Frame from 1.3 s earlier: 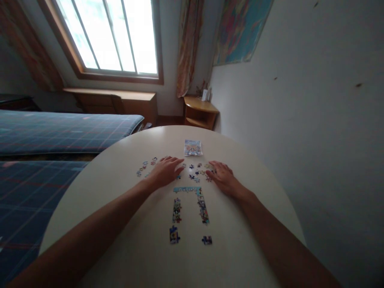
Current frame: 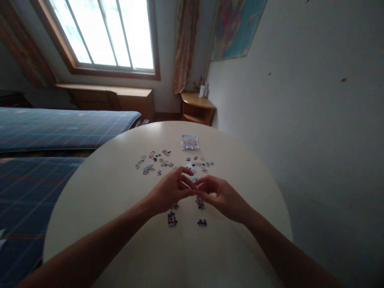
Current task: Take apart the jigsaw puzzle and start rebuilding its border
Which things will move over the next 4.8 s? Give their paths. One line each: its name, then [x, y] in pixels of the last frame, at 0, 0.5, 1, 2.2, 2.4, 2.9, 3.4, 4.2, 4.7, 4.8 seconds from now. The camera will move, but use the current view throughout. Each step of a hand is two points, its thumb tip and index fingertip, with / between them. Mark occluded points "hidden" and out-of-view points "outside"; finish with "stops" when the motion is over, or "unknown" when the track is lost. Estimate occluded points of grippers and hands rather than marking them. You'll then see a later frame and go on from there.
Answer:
pale pinkish jigsaw edge piece: [196, 189] [204, 209] [203, 212] stops
left hand: [197, 193]/[193, 177] [190, 209]/[199, 204] [189, 218]/[204, 213] [188, 219]/[202, 217] [188, 219]/[202, 217] [191, 221]/[201, 215] [192, 222]/[203, 216] [189, 210]/[198, 207] [174, 188]/[183, 179] [175, 190]/[183, 179]
right hand: [195, 193]/[192, 187] [207, 215]/[202, 211] [208, 216]/[203, 213] [205, 214]/[204, 214] [208, 215]/[206, 214] [207, 225]/[207, 222] [208, 226]/[206, 220] [207, 229]/[202, 216] [203, 207]/[199, 197] [197, 185]/[196, 184]

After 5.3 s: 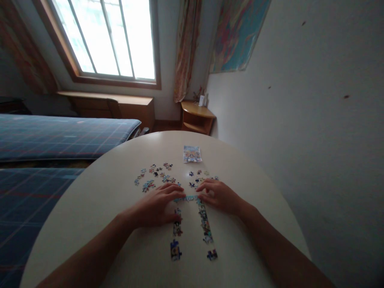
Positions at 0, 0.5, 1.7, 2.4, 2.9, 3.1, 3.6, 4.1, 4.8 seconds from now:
multicolored jigsaw edge piece: [166, 165] [166, 165] [166, 165] [166, 165] [166, 165] [166, 164] [164, 163] [187, 193] [211, 235]
left hand: [179, 218]/[188, 197] [157, 177]/[158, 175] [150, 173]/[152, 167] [159, 165]/[160, 161] [165, 164]/[164, 165] [164, 164]/[165, 163] [164, 165]/[163, 163] [185, 191]/[185, 193] [203, 241]/[205, 209]
right hand: [200, 197]/[198, 195] [218, 178]/[217, 178] [215, 179]/[213, 177] [213, 182]/[210, 177] [213, 183]/[210, 178] [213, 182]/[210, 178] [213, 182]/[210, 178] [204, 191]/[200, 187] [213, 232]/[211, 233]

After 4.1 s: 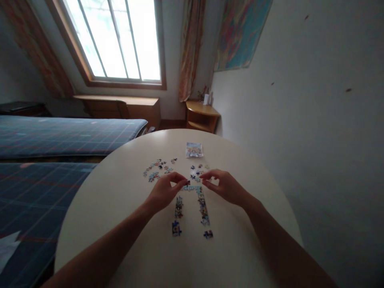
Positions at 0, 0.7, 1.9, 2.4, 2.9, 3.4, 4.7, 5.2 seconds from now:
multicolored jigsaw edge piece: [187, 182] [208, 219] [208, 229] stops
dark blue jigsaw corner piece: [208, 234] [208, 234] [208, 234] [208, 234] [207, 242] [207, 245] [207, 236] [207, 236]
left hand: [186, 181]/[187, 184] [201, 224]/[204, 198] [200, 227]/[207, 217] [201, 227]/[206, 218] [201, 233]/[207, 217] [199, 234]/[208, 218] [202, 231]/[208, 218] [204, 234]/[208, 218]
right hand: [203, 182]/[200, 179] [211, 216]/[209, 218] [210, 228]/[210, 229] [210, 232]/[212, 230] [213, 244]/[210, 237] [214, 247]/[209, 242] [212, 240]/[212, 239] [211, 238]/[210, 237]

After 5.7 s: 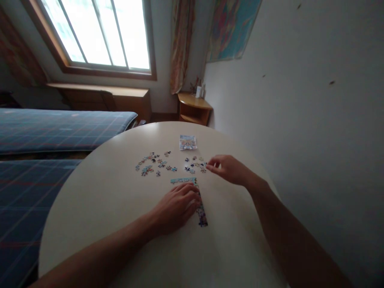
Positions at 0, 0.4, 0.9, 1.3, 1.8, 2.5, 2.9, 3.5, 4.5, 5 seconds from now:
left hand: [199, 205]/[202, 204] [161, 163]/[161, 164] [167, 184]/[170, 168] [144, 161]/[143, 158] [143, 162]/[143, 163] [148, 163]/[147, 163] [148, 167]/[145, 166] [143, 170]/[146, 166] [142, 163]/[140, 161] [136, 172]/[136, 171]
right hand: [206, 168]/[207, 171] [205, 160]/[204, 159] [174, 228]/[172, 217] [178, 237]/[174, 226] [206, 171]/[205, 172] [208, 165]/[206, 163] [207, 165]/[204, 162] stops

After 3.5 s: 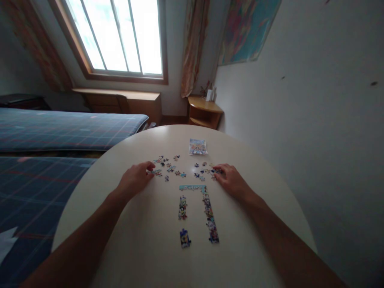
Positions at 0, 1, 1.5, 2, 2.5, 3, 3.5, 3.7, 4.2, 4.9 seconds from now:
mottled bluish jigsaw edge piece: hidden hidden [146, 172] [145, 173] [146, 173] [147, 173] [170, 175] [180, 181] [184, 196] [185, 194]
left hand: [152, 173]/[154, 169] [151, 166]/[150, 164] [145, 174]/[145, 173] [143, 177]/[144, 173] [145, 176]/[145, 174] [146, 175]/[144, 175] [170, 173]/[170, 177] [179, 179]/[177, 184] [185, 193]/[182, 198] [180, 210]/[182, 180]
right hand: [215, 173]/[212, 169] [215, 173]/[212, 169] [215, 173]/[213, 168] [215, 173]/[213, 169] [215, 173]/[213, 169] [215, 173]/[212, 169] [215, 170]/[212, 170] [204, 177]/[200, 175] [185, 200]/[183, 195] [191, 196]/[186, 191]

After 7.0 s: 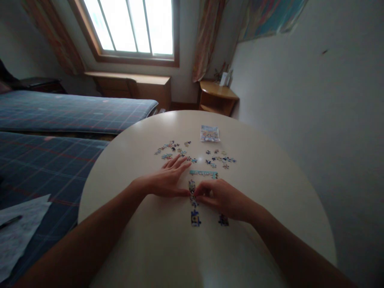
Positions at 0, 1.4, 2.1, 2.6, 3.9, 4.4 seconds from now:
mottled bluish jigsaw edge piece: [196, 198] [198, 198] [195, 205] stops
right hand: [198, 199]/[196, 200] [202, 199]/[199, 202] [199, 202]/[197, 206] [195, 198]/[195, 203] [199, 207]/[195, 203] [201, 215]/[203, 203]

